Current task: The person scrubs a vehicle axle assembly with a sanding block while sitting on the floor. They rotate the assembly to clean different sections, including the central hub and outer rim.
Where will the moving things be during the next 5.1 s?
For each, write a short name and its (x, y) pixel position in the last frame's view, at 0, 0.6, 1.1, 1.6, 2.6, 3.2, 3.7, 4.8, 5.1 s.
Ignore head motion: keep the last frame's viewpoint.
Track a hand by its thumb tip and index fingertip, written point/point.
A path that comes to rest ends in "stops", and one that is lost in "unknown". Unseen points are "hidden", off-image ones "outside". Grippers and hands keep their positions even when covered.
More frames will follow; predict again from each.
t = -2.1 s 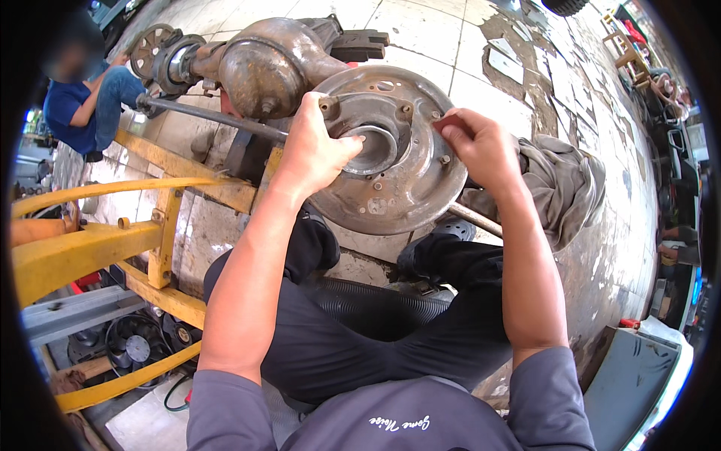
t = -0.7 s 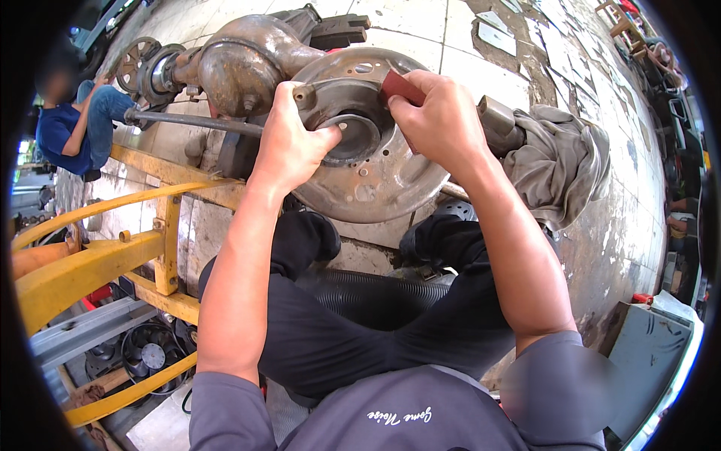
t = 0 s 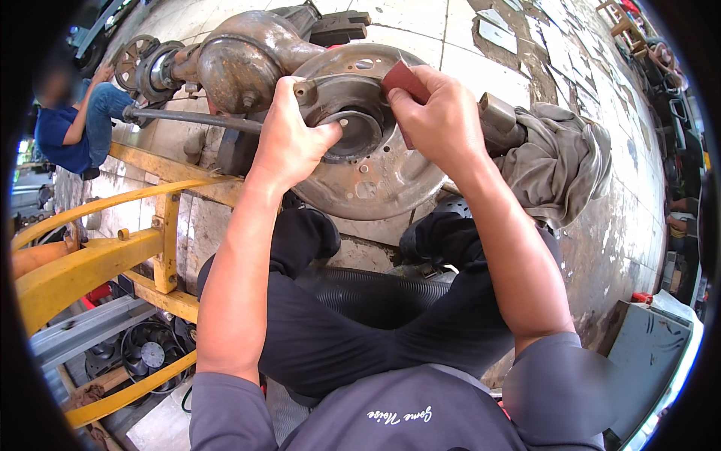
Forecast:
metal bearing hub with bolt flange: (348, 126) (347, 127) (348, 126) (332, 132) (334, 132) (336, 132) (334, 132) (341, 132) (342, 133)
folded red-brown sandpaper: (403, 85) (400, 86) (405, 83) (426, 128) (394, 132) (387, 128) (386, 127) (396, 129) (396, 129)
left hand: (331, 122)/(311, 86) (331, 123)/(310, 88) (330, 122)/(313, 85) (317, 121)/(295, 81) (330, 111)/(321, 73) (330, 110)/(323, 74) (331, 110)/(321, 71) stops
right hand: (395, 91)/(394, 83) (396, 92)/(393, 86) (400, 90)/(400, 79) (415, 133)/(422, 126) (399, 139)/(392, 133) (390, 134)/(385, 128) (391, 135)/(386, 130) (396, 135)/(392, 129) (396, 133)/(395, 130)

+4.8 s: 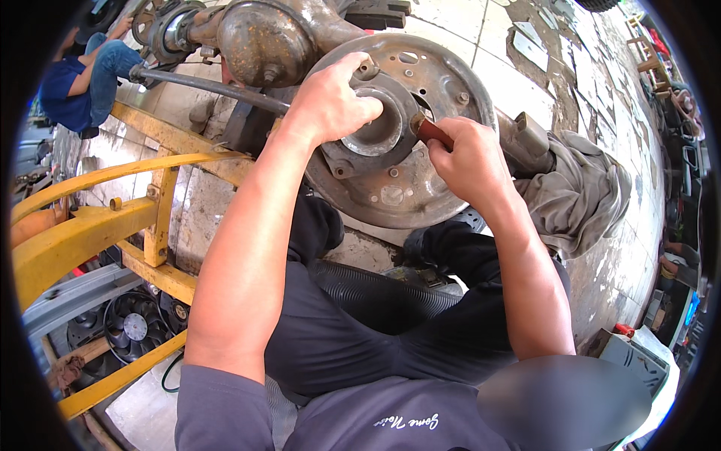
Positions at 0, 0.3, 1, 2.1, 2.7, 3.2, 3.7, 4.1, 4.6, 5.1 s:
metal bearing hub with bolt flange: (372, 124) (373, 125) (375, 125) (363, 137) (367, 135) (369, 135) (372, 134) (369, 134) stops
folded red-brown sandpaper: (434, 133) (433, 133) (432, 134) (453, 142) (423, 145) stops
left hand: (370, 103)/(355, 56) (369, 103)/(354, 55) (372, 104)/(357, 58) (358, 118)/(356, 76) (365, 116)/(357, 78) (364, 114)/(360, 76) (367, 114)/(363, 76) (368, 114)/(362, 76) (366, 114)/(359, 73) (363, 116)/(356, 77)
right hand: (433, 139)/(428, 132) (433, 138)/(432, 133) (432, 141)/(429, 134) (445, 146)/(451, 143) (439, 153)/(432, 149) (432, 155)/(429, 149) (425, 153)/(423, 147) (424, 149)/(425, 148) (423, 145)/(423, 147) (425, 137)/(422, 140)

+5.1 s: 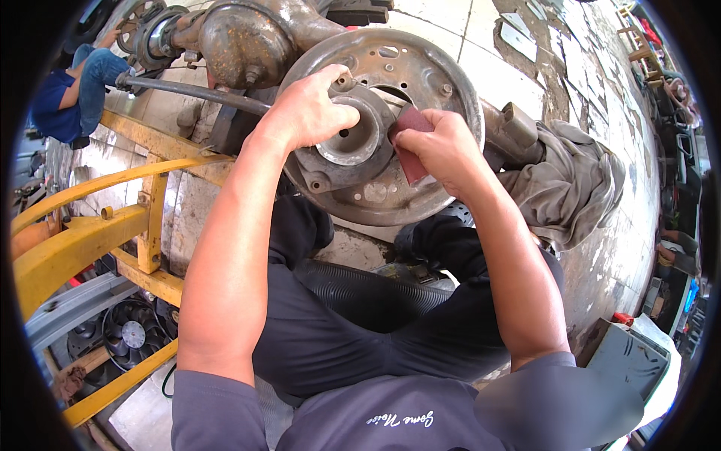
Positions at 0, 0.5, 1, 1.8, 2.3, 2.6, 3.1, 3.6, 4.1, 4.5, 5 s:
metal bearing hub with bolt flange: (348, 133) (352, 136) (360, 129) stops
folded red-brown sandpaper: (410, 140) (423, 124) (404, 131) (416, 125) (414, 127) (414, 124) (425, 128) (429, 132) (436, 150) (433, 139) (436, 155)
left hand: (344, 113)/(337, 75) (350, 115)/(349, 74) (355, 107)/(355, 69) stops
right hand: (407, 132)/(405, 135) (425, 129)/(420, 121) (423, 128)/(403, 123) (425, 124)/(413, 118) (425, 127)/(414, 122) (423, 125)/(412, 120) (422, 131)/(425, 129) (421, 131)/(423, 131) (429, 144)/(432, 145) (425, 138)/(429, 141) (431, 144)/(433, 149)

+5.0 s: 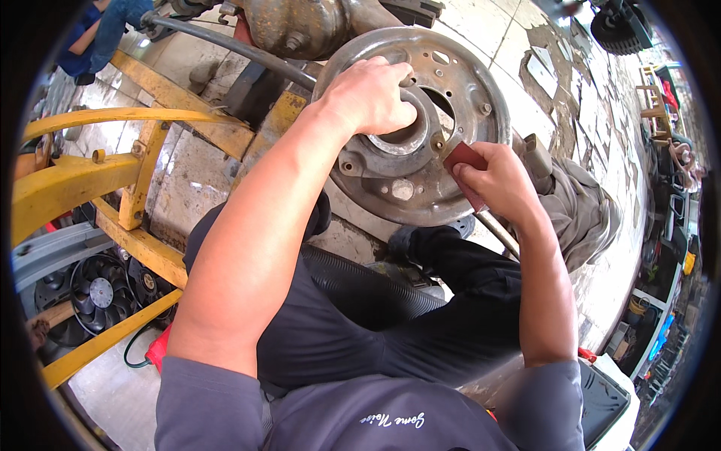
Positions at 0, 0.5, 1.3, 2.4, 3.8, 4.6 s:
folded red-brown sandpaper: (464, 166) (476, 149) (472, 151) (450, 153) (471, 153) (475, 152)
left hand: (403, 104)/(402, 66) (405, 102)/(403, 65) (406, 108)/(403, 70) (404, 106)/(405, 67) (405, 106)/(405, 68) (401, 111)/(387, 70)
right hand: (463, 155)/(461, 159) (466, 147)/(466, 151) (462, 147)/(463, 151) (452, 158)/(447, 147) (472, 156)/(465, 149) (472, 135)/(465, 136)

